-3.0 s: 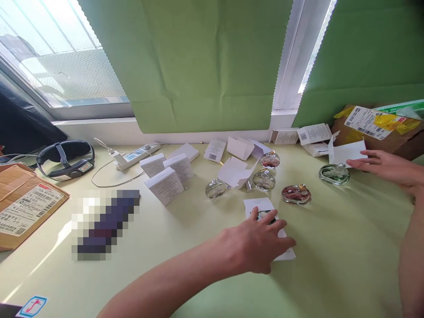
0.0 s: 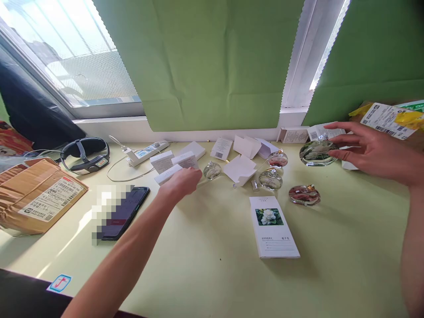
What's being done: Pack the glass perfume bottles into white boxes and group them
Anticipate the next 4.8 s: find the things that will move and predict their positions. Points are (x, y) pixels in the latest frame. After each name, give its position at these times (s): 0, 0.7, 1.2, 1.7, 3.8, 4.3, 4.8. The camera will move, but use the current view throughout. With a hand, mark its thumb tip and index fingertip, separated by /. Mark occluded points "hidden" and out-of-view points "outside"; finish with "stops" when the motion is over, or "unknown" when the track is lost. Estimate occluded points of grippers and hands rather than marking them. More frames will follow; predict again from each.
green-tinted glass perfume bottle: (318, 152) (313, 153) (296, 159) (314, 158) (300, 165) stops
plain white cardboard box insert: (240, 170) (240, 170) (240, 170) (240, 170) (274, 182) (270, 183) (269, 185)
left hand: (190, 189)/(195, 188) (195, 193)/(197, 196) (246, 165)/(250, 164) (230, 200)/(232, 203) (254, 178)/(262, 155) (256, 174)/(257, 160) (257, 174)/(256, 160)
right hand: (326, 151)/(324, 129) (322, 151)/(318, 130) (307, 156)/(298, 135) (320, 159)/(316, 145) (270, 164)/(257, 153) (258, 173)/(254, 152) (258, 187)/(245, 170)

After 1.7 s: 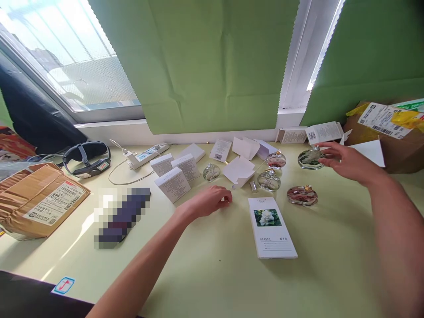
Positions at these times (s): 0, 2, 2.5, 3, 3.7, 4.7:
green-tinted glass perfume bottle: (311, 159) (294, 169) stops
plain white cardboard box insert: (238, 170) (270, 185) (265, 186) (264, 188) (263, 184) (261, 170)
left hand: (229, 202)/(231, 205) (251, 180)/(258, 158) (253, 177)/(254, 162) (254, 177)/(253, 163) (255, 175)/(255, 153) (270, 190)/(264, 137)
right hand: (318, 160)/(314, 147) (267, 167)/(255, 156) (255, 176)/(252, 154) (255, 189)/(244, 173) (254, 185)/(244, 163) (253, 164)/(250, 147)

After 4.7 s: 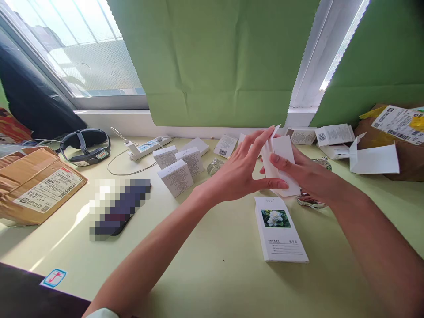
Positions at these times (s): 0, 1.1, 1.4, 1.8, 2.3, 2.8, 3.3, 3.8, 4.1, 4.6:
white perfume box with flower picture: (280, 230) (280, 230) (280, 230) (280, 230) (281, 230) (262, 224) (270, 209) (263, 210) (259, 196) (256, 199)
plain white cardboard box insert: (281, 164) (282, 163) (281, 161) (281, 153) (283, 163) (311, 143) (295, 162) (288, 154) (277, 149) (267, 157)
left hand: (288, 188)/(284, 129) (286, 191)/(285, 130) (286, 190)/(283, 128) (283, 186)/(267, 116) (284, 217)/(276, 201) (260, 188)/(272, 189) (252, 178)/(255, 191) (256, 188)/(266, 181) (254, 183)/(274, 181) (250, 188)/(267, 182)
right hand: (269, 158)/(263, 142) (266, 156)/(265, 141) (292, 139)/(267, 138) (294, 147)/(277, 143) (295, 164)/(285, 147) (326, 146)/(312, 129) (310, 162)/(293, 147) (304, 156)/(285, 134) (291, 157)/(279, 138) (281, 165)/(273, 146)

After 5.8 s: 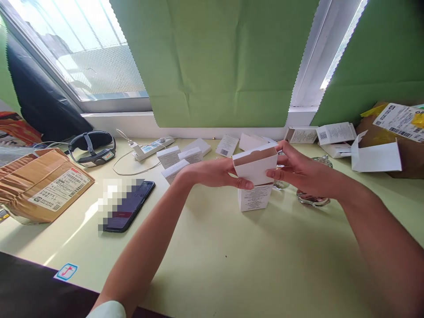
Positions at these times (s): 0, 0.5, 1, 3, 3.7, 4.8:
white perfume box with flower picture: (255, 197) (254, 198) (253, 199) (256, 197) (261, 204) (257, 201)
plain white cardboard box insert: (256, 165) (255, 167) (257, 169) (257, 184) (262, 198) (259, 194)
left hand: (255, 187)/(265, 173) (254, 189)/(261, 175) (255, 187)/(253, 181) (253, 195)/(265, 182) (254, 211)/(269, 201) (254, 203)/(276, 190)
right hand: (270, 175)/(268, 162) (268, 179)/(265, 166) (270, 181)/(264, 169) (270, 184)/(272, 190) (277, 210)/(274, 193) (265, 203)/(257, 190)

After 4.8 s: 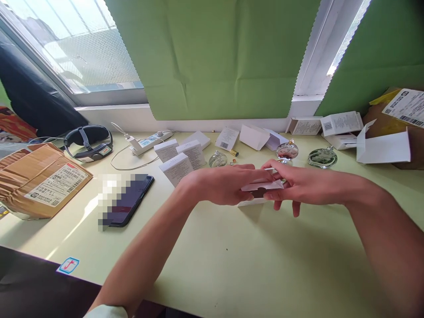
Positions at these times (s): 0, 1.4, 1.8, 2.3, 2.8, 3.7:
white perfume box with flower picture: (258, 194) (249, 189) (248, 186) (257, 184) stops
left hand: (255, 196)/(278, 183) (247, 170)/(239, 180) (252, 166)/(255, 164) unknown
right hand: (266, 196)/(257, 183) (259, 201)/(255, 194) (259, 199)/(254, 191) (266, 193)/(257, 182) (271, 199)/(265, 192) (278, 174)/(276, 167)

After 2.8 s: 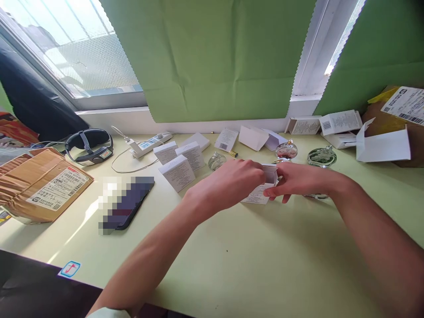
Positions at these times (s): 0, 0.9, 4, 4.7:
white perfume box with flower picture: (260, 188) (256, 188) (245, 160) (243, 203)
left hand: (249, 183)/(263, 192) (251, 177)/(259, 184) (226, 153)/(236, 135) (232, 183)/(244, 173)
right hand: (271, 201)/(264, 194) (277, 175)/(274, 168) (350, 144)/(341, 143) (344, 165)/(333, 170)

